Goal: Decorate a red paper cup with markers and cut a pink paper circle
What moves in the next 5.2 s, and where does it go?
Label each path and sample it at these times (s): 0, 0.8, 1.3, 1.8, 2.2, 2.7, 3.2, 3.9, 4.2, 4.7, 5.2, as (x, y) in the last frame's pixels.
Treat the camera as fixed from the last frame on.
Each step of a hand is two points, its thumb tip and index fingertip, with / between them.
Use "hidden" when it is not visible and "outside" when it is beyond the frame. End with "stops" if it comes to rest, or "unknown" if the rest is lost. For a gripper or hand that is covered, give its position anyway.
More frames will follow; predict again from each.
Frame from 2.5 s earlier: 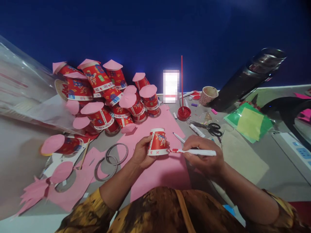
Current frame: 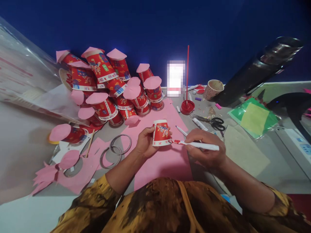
white marker with red tip: (196, 145) (195, 147) (195, 146) (199, 138) (200, 132) (202, 132) (201, 136) (193, 147) (192, 147) (192, 148) (191, 149)
right hand: (187, 144)/(186, 146) (185, 145)/(184, 149) (186, 145)/(186, 148) (191, 139)/(190, 138) (193, 132)/(193, 131) (193, 133)/(193, 133) (193, 136)/(194, 136) (183, 145)/(183, 149) (182, 145)/(182, 149) (181, 147)/(182, 152) (181, 148)/(180, 152)

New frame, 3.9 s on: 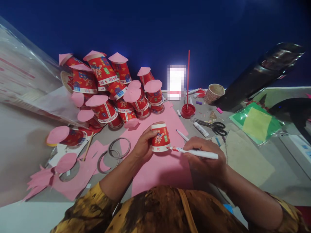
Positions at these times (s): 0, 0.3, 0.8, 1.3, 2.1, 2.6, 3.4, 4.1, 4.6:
right hand: (183, 151)/(183, 154) (182, 151)/(182, 154) (181, 152)/(182, 157) (181, 153)/(180, 157) (181, 153)/(182, 158) (183, 152)/(184, 157) (188, 149)/(189, 151) (184, 152)/(183, 155) (184, 154)/(183, 157)

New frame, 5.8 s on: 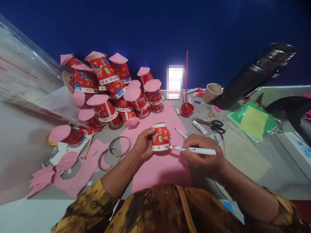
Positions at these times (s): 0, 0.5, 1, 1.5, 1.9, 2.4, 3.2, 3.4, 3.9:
red patterned paper cup: (160, 137) (160, 137) (157, 134) (157, 131) (159, 127) (160, 125) (168, 125) (169, 127) (164, 124)
white marker with red tip: (193, 150) (198, 142) (195, 127) (196, 126) (196, 124) (195, 125) (203, 116) (208, 112) (208, 111)
left hand: (157, 129)/(164, 124) (155, 129)/(162, 123) (152, 125)/(158, 120) (153, 123)/(151, 117) (160, 129)/(157, 117) (161, 135)/(162, 117) (162, 131)/(162, 111) (164, 133)/(161, 115) (161, 131)/(155, 113)
right hand: (183, 149)/(182, 152) (190, 143)/(190, 142) (194, 124)/(194, 128) (195, 121)/(194, 125) (196, 120)/(197, 124) (196, 120)/(196, 124) (203, 114)/(200, 115) (212, 110)/(205, 110) (209, 109)/(203, 108)

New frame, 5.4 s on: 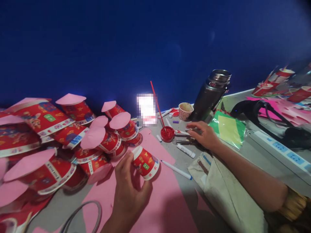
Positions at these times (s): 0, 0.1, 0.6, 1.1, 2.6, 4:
red patterned paper cup: (146, 163) (145, 161) (142, 162) (142, 163) (154, 187) (162, 178)
white marker with blue end: (176, 170) (176, 170) (176, 170) (175, 167) (174, 162) (172, 157)
left hand: (145, 173)/(133, 152) (144, 174)/(132, 151) (140, 177)/(129, 151) (142, 175)/(129, 151) (165, 200)/(141, 160) (163, 205)/(149, 161)
right hand: (188, 130)/(186, 127) (191, 128)/(189, 126) (180, 159)/(183, 162) (178, 173)/(165, 161) (171, 205)/(162, 158) (184, 206)/(165, 151)

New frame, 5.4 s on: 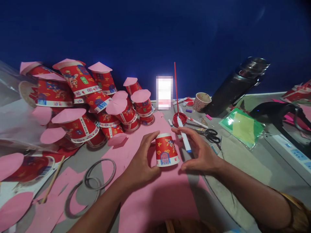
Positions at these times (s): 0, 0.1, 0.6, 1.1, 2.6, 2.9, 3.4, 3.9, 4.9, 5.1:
red patterned paper cup: (166, 150) (167, 152) (167, 154) (159, 146) (163, 151) (163, 151) (163, 152) (163, 152) (163, 155) (163, 155)
white marker with blue end: (184, 133) (181, 135) (180, 139) (202, 153) (198, 161) (200, 159) (197, 161) (199, 161) (197, 163) (195, 165)
left hand: (159, 165)/(160, 133) (159, 165)/(162, 135) (162, 165)/(165, 136) (165, 157)/(153, 131) (165, 159)/(160, 135) (167, 160)/(161, 135) (167, 160)/(163, 136) (168, 161)/(164, 137) (170, 164)/(166, 138) (169, 163)/(165, 138)
right hand: (179, 174)/(176, 130) (176, 176)/(173, 132) (176, 179)/(171, 135) (192, 157)/(189, 153) (184, 161)/(186, 166) (185, 161)/(187, 165) (184, 162)/(185, 165) (185, 163)/(186, 166) (182, 167)/(185, 170) (181, 167)/(184, 170)

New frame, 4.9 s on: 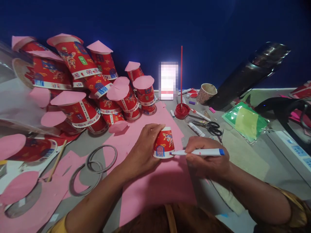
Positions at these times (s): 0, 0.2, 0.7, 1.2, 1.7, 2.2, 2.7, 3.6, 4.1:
white marker with blue end: (198, 152) (197, 153) (197, 154) (199, 152) (199, 152) (200, 151) (206, 150) stops
right hand: (183, 155)/(186, 157) (183, 155)/(185, 158) (183, 155)/(185, 159) (184, 154)/(186, 158) (184, 153)/(186, 158) (185, 153)/(187, 157) (191, 151)/(192, 155) stops

